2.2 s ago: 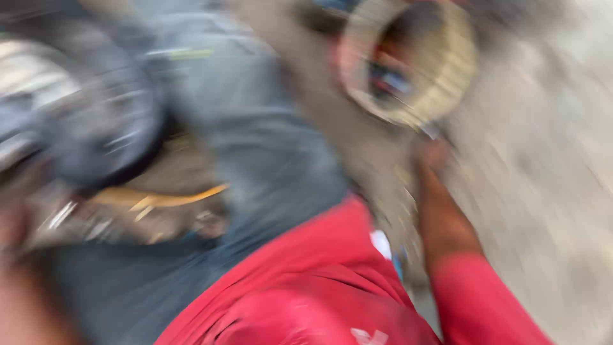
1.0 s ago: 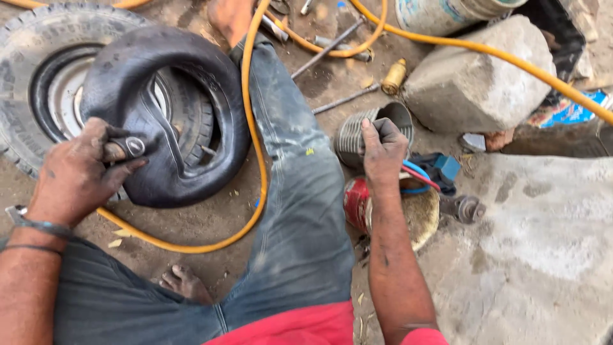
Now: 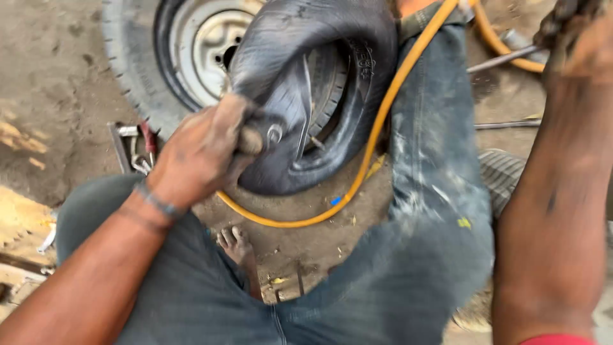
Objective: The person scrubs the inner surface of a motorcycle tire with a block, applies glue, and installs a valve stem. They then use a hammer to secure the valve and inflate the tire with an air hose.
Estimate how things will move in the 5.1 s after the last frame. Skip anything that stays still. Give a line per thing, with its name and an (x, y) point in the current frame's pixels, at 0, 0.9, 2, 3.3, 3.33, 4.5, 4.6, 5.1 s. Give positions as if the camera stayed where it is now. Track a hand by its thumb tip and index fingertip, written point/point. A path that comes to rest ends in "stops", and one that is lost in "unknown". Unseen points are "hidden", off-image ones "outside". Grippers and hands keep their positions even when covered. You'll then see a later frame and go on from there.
black rubber inner tube: (292, 101) (297, 91) (282, 90) (286, 91) (285, 92) (279, 94) (286, 97) (286, 95)
wooden block: (251, 140) (241, 127) (235, 117) (233, 113) (233, 114) (233, 107) (235, 111) (238, 112)
flat metal file: hidden (280, 133) (312, 116) (333, 116) (326, 138) (297, 100) (316, 127) (331, 142)
left hand: (249, 154)/(253, 112) (242, 133)/(238, 97) (246, 124)/(221, 73) (248, 127)/(222, 70) (247, 128)/(223, 70) (248, 131)/(228, 90) (250, 131)/(232, 93) (252, 132)/(234, 87)
right hand: outside/(559, 2) (293, 150)/(297, 151) (296, 158)/(300, 158) (283, 141)/(291, 148) (281, 142)/(291, 147) (286, 146)/(292, 150) (274, 150)/(284, 151) (277, 160)/(281, 156)

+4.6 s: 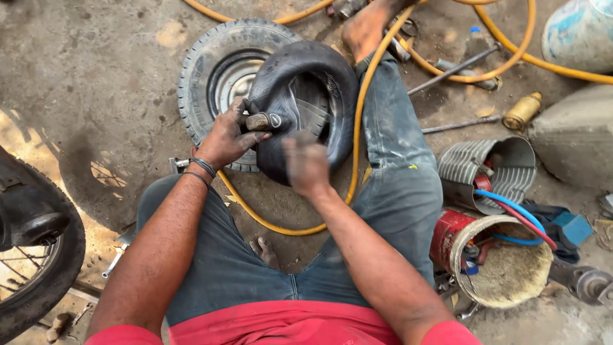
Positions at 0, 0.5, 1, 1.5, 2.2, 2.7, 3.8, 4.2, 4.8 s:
flat metal file: (308, 125) (318, 127) (326, 123) (313, 119) (292, 107) (290, 110) (314, 123) (293, 108) (324, 119)
left hand: (267, 135)/(255, 111) (268, 134)/(255, 107) (265, 133)/(253, 104) (255, 135)/(249, 95) (253, 134)/(249, 98) (265, 139)/(252, 115) (273, 129)/(260, 111) (271, 131)/(257, 115) (273, 128)/(264, 106)
right hand: (283, 141)/(290, 146) (284, 141)/(287, 142) (292, 138)/(292, 139) (284, 137)/(292, 146) (292, 133)/(296, 143) (287, 137)/(290, 142) (285, 140)/(292, 147) (293, 135)/(297, 143) (289, 140)/(292, 146)

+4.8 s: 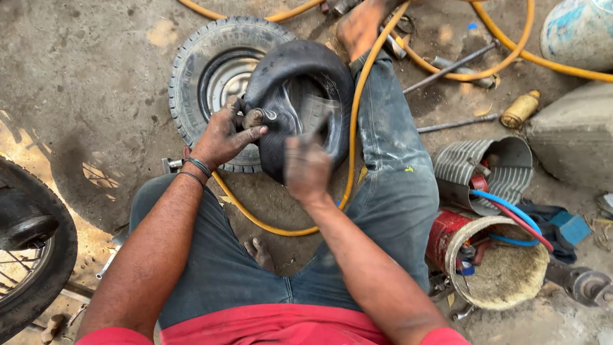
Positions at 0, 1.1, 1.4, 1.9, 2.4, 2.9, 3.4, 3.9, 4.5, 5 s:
flat metal file: (317, 120) (277, 122) (281, 115) (278, 116) (278, 114) (270, 122) (281, 115) (275, 121) (286, 114) (280, 113)
left hand: (265, 129)/(256, 107) (267, 132)/(251, 113) (269, 130)/(257, 109) (268, 133)/(256, 111) (264, 139)/(255, 107) (255, 139)/(240, 88) (253, 139)/(242, 92) (259, 136)/(247, 102) (248, 133)/(242, 92) (253, 136)/(242, 95)

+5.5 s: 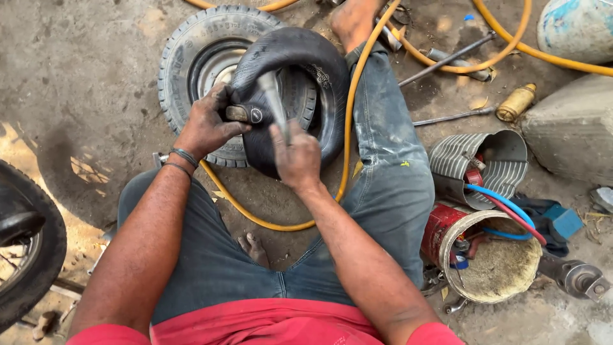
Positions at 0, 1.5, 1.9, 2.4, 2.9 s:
black rubber inner tube: (268, 101) (281, 101) (281, 101) (281, 101) (263, 133)
wooden block: (237, 113) hidden (253, 147) (312, 146) (417, 120)
flat metal file: (275, 103) hidden (411, 231) hidden hidden
right hand: (273, 128)/(278, 134) (495, 190)/(474, 185) (421, 236)/(413, 239) (308, 176)/(329, 136) (407, 122)/(394, 121)

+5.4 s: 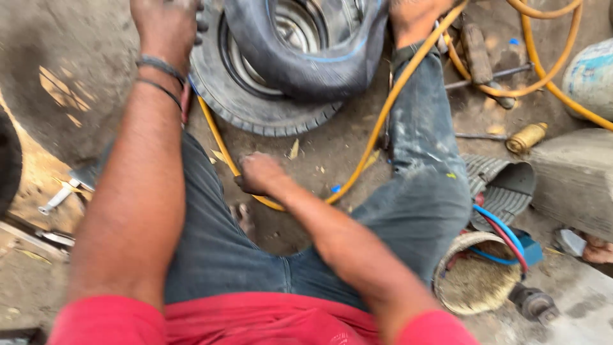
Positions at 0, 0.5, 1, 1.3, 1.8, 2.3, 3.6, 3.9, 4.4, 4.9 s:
black rubber inner tube: (306, 62) (306, 62) (289, 18) (298, 14) (305, 6) (384, 65) (247, 44) (290, 53) (291, 60) (290, 55)
orange air hose with blue nozzle: (364, 161) (371, 155) (301, 203) (311, 263) (311, 237) (312, 215) (309, 218) (309, 214) (305, 218) (302, 219)
right hand: (239, 178)/(247, 170) (208, 151)/(221, 141) (320, 129)/(327, 114) (265, 142)/(281, 108) (316, 126)/(320, 91) (358, 100)/(356, 85) (272, 99)/(273, 96) (274, 108)/(270, 111) (262, 113)/(258, 114) (260, 113)/(256, 98)

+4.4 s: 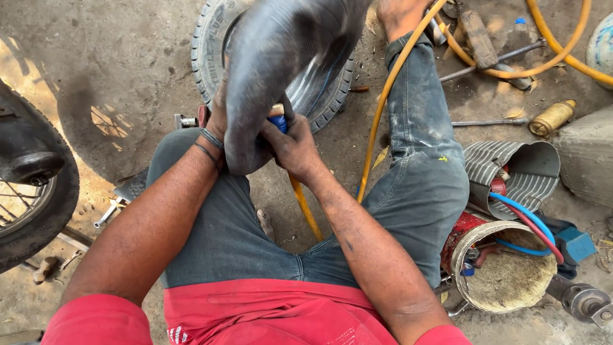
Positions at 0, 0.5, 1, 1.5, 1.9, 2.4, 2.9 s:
black rubber inner tube: (283, 72) (278, 67) (260, 67) (273, 81) (304, 105) (332, 188) (329, 182)
orange air hose with blue nozzle: (308, 216) (307, 216) (305, 217) (302, 220) (304, 225) (364, 143) (364, 135)
left hand: (233, 65)/(274, 67) (223, 65)/(262, 64) (207, 58)/(244, 57) (213, 69)/(245, 69) (232, 105)/(256, 106) (267, 161)/(280, 149) (287, 137)/(293, 143)
right hand: (258, 121)/(256, 123) (256, 121)/(253, 109) (252, 126)/(251, 109) (251, 136)/(251, 133) (264, 153)/(262, 144) (308, 194)/(306, 187) (286, 190)/(284, 182)

